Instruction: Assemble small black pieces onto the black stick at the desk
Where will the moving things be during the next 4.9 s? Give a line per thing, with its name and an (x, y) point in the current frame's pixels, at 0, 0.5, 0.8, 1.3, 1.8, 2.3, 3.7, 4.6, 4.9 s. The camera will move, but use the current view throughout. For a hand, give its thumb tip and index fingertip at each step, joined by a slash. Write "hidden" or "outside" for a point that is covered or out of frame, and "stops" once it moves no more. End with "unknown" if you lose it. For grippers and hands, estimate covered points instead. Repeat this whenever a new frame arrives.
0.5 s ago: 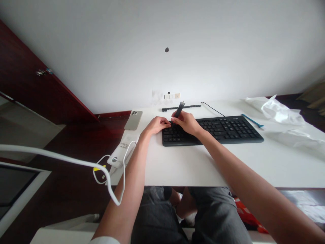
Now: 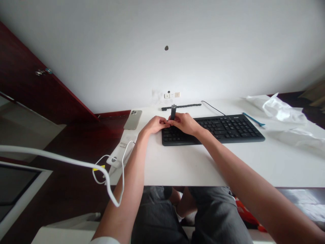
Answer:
black keycap puller brush tool: (173, 113) (179, 113) (180, 112) (171, 111) (179, 108) (181, 109) (176, 110) (181, 109) (181, 109)
right hand: (169, 122)/(169, 121) (172, 121)/(172, 122) (173, 118)/(172, 121) (168, 119)/(170, 120) (172, 116)/(173, 119) (172, 117)/(174, 118) (171, 119)/(172, 120) (174, 117)/(175, 119) (174, 117)/(175, 119)

